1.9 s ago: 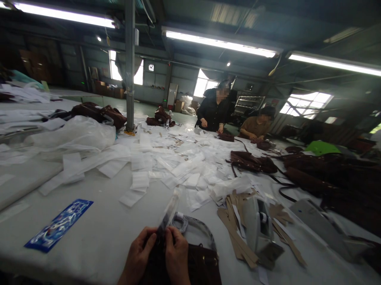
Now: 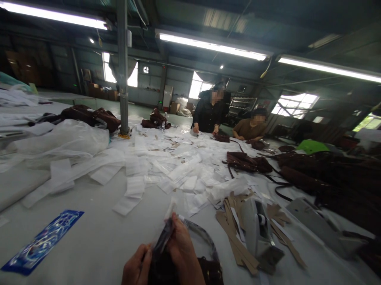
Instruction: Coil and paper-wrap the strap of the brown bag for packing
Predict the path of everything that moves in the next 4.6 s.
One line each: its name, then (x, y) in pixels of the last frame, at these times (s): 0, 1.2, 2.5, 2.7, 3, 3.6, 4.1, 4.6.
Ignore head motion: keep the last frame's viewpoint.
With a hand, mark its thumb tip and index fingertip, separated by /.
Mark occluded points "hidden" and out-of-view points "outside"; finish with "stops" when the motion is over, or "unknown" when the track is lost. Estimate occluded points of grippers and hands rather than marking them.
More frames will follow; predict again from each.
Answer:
plastic-wrapped bag strap: (163, 238) (150, 237) (181, 248) (196, 234) (189, 239) (188, 248) (180, 225) (177, 226)
left hand: (152, 249)/(154, 257) (160, 218)/(162, 216) (169, 234)/(171, 234) (194, 232)/(195, 234) (190, 234)/(180, 246) (187, 253)/(181, 264) (175, 228)/(166, 238) (172, 227)/(168, 240)
right hand: (174, 212)/(168, 217) (142, 249)/(140, 237) (213, 219)/(207, 229) (208, 220)/(202, 230) (234, 217)/(225, 219) (189, 219)/(187, 226) (190, 199)/(187, 203) (192, 203)/(185, 206)

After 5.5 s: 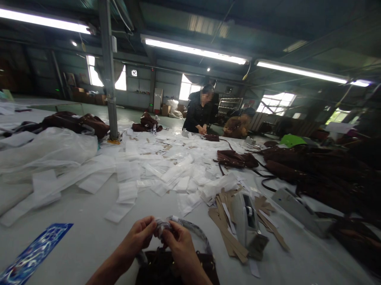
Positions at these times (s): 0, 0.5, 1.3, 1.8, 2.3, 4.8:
plastic-wrapped bag strap: (161, 228) (163, 229) (168, 235) (162, 237) (168, 245) hidden
left hand: (158, 221)/(155, 232) (158, 227)/(163, 229) (166, 234)/(168, 241) (161, 233)/(163, 242) (169, 243)/(168, 259) unknown

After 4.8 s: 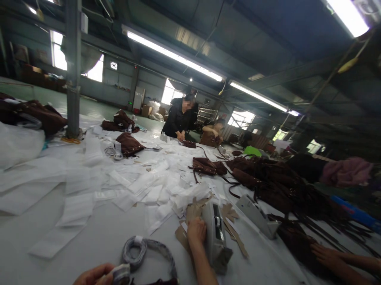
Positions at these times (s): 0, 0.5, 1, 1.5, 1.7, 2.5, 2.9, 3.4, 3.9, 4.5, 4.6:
plastic-wrapped bag strap: hidden hidden (117, 274) (110, 267) (112, 268) (118, 279) (125, 273) (128, 275) (122, 273) outside outside
tan and white paper strip: hidden (195, 213) (189, 218) (150, 246) (122, 282) (120, 284) (123, 278) (121, 264) (121, 283) (117, 279) (119, 279)
right hand: (193, 222)/(194, 220) (189, 221)/(191, 222) (194, 212)/(193, 213) (158, 246)/(154, 245) outside outside/(114, 281) (124, 283)/(118, 284) (130, 278)/(143, 263) outside/(127, 282) outside outside

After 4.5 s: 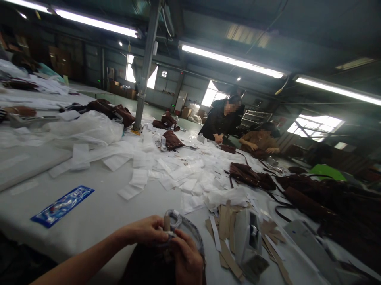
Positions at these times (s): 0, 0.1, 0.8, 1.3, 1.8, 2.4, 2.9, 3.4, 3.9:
plastic-wrapped bag strap: (167, 237) (167, 237) (166, 243) (163, 238) (165, 241) (166, 240) (168, 246) (166, 237) (160, 235)
tan and white paper strip: (167, 227) (168, 228) (168, 235) (168, 232) (168, 232) (168, 230) (169, 244) (167, 234) (168, 227)
left hand: (170, 238)/(167, 240) (171, 240)/(166, 242) (168, 245)/(166, 248) (173, 229)/(169, 238) (173, 229)/(165, 241) (169, 245)/(171, 247) (162, 248)/(171, 248) (172, 236)/(167, 236) (170, 224)/(167, 228)
right hand: (175, 243)/(170, 240) (175, 242)/(171, 238) (170, 243)/(174, 241) (170, 244)/(168, 229) (169, 246)/(165, 236) (168, 245)/(168, 240) (171, 232)/(166, 231) (173, 235)/(167, 240) (174, 237)/(167, 228)

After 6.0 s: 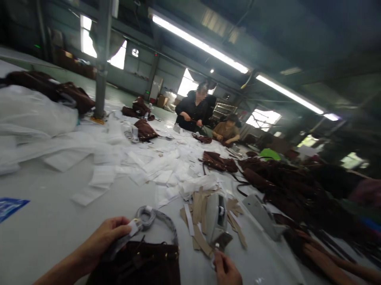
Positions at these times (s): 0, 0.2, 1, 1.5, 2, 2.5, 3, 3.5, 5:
plastic-wrapped bag strap: (128, 233) (130, 236) (128, 239) (127, 240) (120, 237) (118, 235) stops
tan and white paper strip: (133, 227) (134, 230) (132, 231) (133, 231) (128, 226) (126, 225) stops
piece of clear tape: (215, 248) (163, 246) (135, 235) (136, 238) (132, 230) (130, 228) hidden hidden hidden
left hand: (134, 227)/(131, 231) (136, 227)/(133, 230) (136, 234)/(133, 234) (136, 230)/(134, 232) (131, 222)/(130, 227) (127, 222)/(127, 226) (126, 222)/(128, 224) (127, 223)/(125, 227) (122, 223)/(126, 223)
right hand: (211, 249)/(209, 255) (159, 250)/(155, 254) (135, 232)/(135, 253) (137, 238)/(133, 250) (131, 229)/(127, 234) (130, 228)/(137, 225) (134, 228)/(135, 226) (135, 227)/(132, 227) (122, 235)/(127, 221)

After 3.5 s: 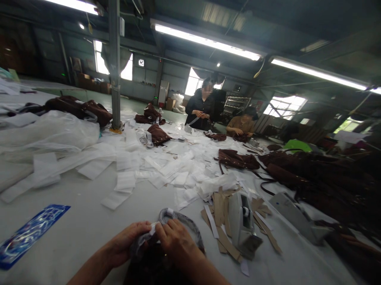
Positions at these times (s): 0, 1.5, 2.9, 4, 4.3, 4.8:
plastic-wrapped bag strap: (146, 237) (146, 237) (136, 230) (147, 227) (147, 239) (145, 224)
brown bag: (167, 267) (167, 267) (167, 267) (167, 267) (167, 267) (168, 278)
tan and white paper strip: (152, 229) (150, 228) (139, 221) (154, 214) (155, 226) (148, 214)
left hand: (153, 226)/(151, 230) (149, 226)/(152, 226) (138, 224)/(133, 233) (156, 214)/(148, 183) (158, 224)/(151, 199) (147, 222)/(146, 218)
right hand: (161, 230)/(158, 230) (150, 238)/(153, 224) (141, 235)/(145, 222) (158, 212)/(153, 208) (158, 221)/(150, 221) (191, 256)/(189, 239)

